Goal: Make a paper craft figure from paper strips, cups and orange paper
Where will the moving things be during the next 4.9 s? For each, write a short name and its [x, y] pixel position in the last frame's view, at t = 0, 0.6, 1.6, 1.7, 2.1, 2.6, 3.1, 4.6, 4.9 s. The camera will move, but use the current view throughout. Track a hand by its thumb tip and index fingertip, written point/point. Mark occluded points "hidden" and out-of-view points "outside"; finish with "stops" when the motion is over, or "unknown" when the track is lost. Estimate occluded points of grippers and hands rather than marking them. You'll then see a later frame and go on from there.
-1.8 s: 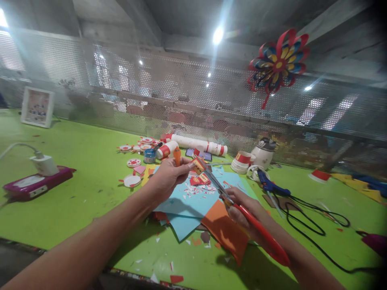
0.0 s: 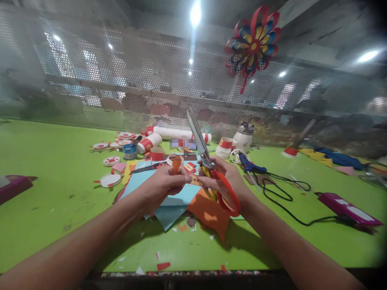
red and yellow handled scissors: [209, 165] [204, 182] [204, 182] [204, 182] [208, 180] [215, 169] [220, 171] [211, 187] [210, 187]
small yellow printed paper strip: [195, 179] [176, 148] [177, 151] [177, 151] [178, 151] [195, 184] [200, 176] [170, 161] [170, 161]
tapered orange paper cutout: [177, 164] [148, 148] [151, 151] [151, 151] [151, 150] [178, 164] [178, 165] [156, 147] [156, 146]
left hand: [192, 177]/[186, 184] [172, 150]/[165, 158] [174, 152]/[167, 162] [175, 152]/[167, 161] [175, 153]/[166, 162] [194, 180]/[188, 183] [198, 179]/[197, 185] [172, 159]/[165, 163] [172, 160]/[165, 163]
right hand: [196, 179]/[200, 165] [200, 184]/[198, 187] [199, 184]/[199, 191] [199, 184]/[200, 191] [198, 182]/[200, 188] [205, 180]/[204, 169] [202, 180]/[208, 170] [204, 201]/[201, 193] [204, 199]/[202, 194]

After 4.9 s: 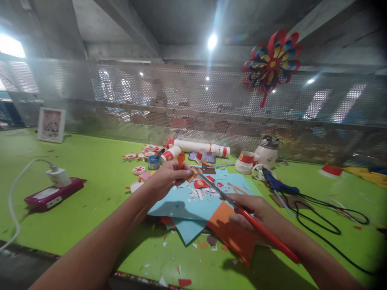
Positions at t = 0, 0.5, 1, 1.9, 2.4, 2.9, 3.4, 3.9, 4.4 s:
red and yellow handled scissors: [233, 204] [234, 205] [236, 196] [240, 210] [240, 204] stops
small yellow printed paper strip: [193, 174] [193, 175] [192, 172] [202, 184] [204, 184] [207, 188] [207, 187] [204, 186] [204, 181]
tapered orange paper cutout: [181, 160] [181, 161] [177, 159] [189, 170] [189, 170] [193, 174] [193, 174] [191, 174] [189, 171]
left hand: [195, 173]/[188, 176] [196, 173]/[189, 177] [194, 169]/[187, 171] [204, 185]/[198, 187] [204, 184]/[200, 187] [205, 187]/[203, 187] [207, 187]/[202, 190] [207, 186]/[199, 187] [203, 184]/[202, 185]
right hand: [227, 216]/[223, 211] [226, 218]/[230, 221] [233, 201]/[236, 195] [221, 188]/[221, 195] [205, 188]/[208, 190] [208, 193]/[212, 195] [208, 190]/[210, 197] [228, 176]/[230, 180] [206, 182]/[209, 187]

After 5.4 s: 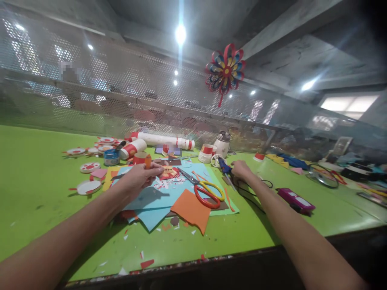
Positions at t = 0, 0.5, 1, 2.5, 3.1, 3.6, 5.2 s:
blue hot glue gun: [226, 168] [225, 165] [233, 159] [194, 170] [194, 170] [194, 170] [230, 151]
right hand: [228, 165]/[229, 162] [227, 169]/[228, 166] [230, 161]/[231, 158] [191, 179]/[194, 188] [191, 180]/[198, 189] [192, 179]/[199, 188] [223, 157]/[225, 159]

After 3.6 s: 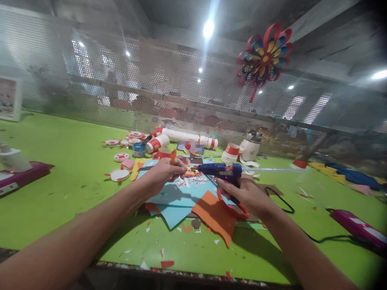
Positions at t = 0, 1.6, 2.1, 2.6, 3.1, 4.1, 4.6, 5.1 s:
small yellow printed paper strip: [189, 172] [192, 171] [190, 172] [190, 172] [191, 172] [199, 192] [202, 201] [195, 174]
tapered orange paper cutout: [173, 156] [173, 155] [173, 157] [173, 157] [173, 157] [185, 169] [192, 174] [205, 173]
blue hot glue gun: [223, 172] [265, 154] [251, 162] [249, 166] [247, 170] [252, 177] stops
left hand: [188, 171]/[185, 175] [189, 170]/[185, 173] [189, 171]/[184, 173] [189, 171]/[184, 173] [188, 172]/[184, 174] [195, 191]/[193, 189] [197, 197]/[194, 200] [194, 175]/[190, 180]
right hand: [218, 181]/[226, 193] [254, 159]/[256, 163] [251, 167]/[253, 163] unknown

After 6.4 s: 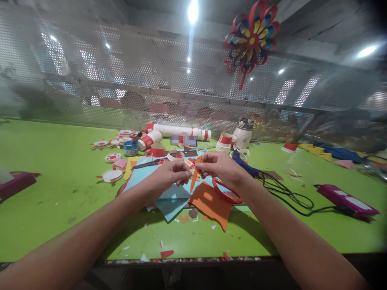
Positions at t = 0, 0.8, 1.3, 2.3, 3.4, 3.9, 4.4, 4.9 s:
small yellow printed paper strip: [193, 170] [192, 169] [193, 169] [192, 168] [191, 167] [191, 164] stops
tapered orange paper cutout: [195, 173] [195, 174] [195, 174] [194, 174] [194, 172] [192, 167] [186, 156] [188, 157]
left hand: [193, 175]/[190, 180] [193, 175]/[190, 180] [193, 175]/[190, 180] [193, 173]/[189, 178] [192, 172]/[188, 177] [190, 167]/[186, 173] [185, 159]/[181, 165] [187, 160]/[183, 166]
right hand: [195, 166]/[200, 167] [194, 167]/[199, 168] [195, 167]/[200, 169] [194, 162]/[199, 169] [196, 157]/[198, 168] [195, 162]/[197, 166] [189, 169]/[192, 176] [187, 171]/[191, 178]

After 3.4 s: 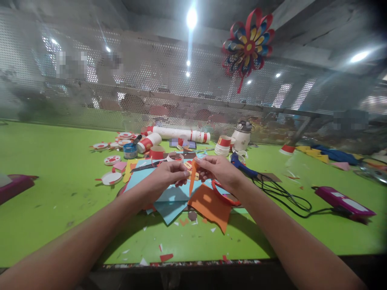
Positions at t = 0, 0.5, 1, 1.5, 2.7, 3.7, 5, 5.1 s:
tapered orange paper cutout: [193, 174] [191, 169] [185, 158] stops
left hand: [191, 175]/[188, 179] [189, 170]/[185, 176] [184, 161]/[181, 167] [186, 162]/[182, 168] stops
right hand: [195, 159]/[198, 170] [194, 165]/[196, 168] [188, 172]/[192, 178] [186, 174]/[191, 180] stops

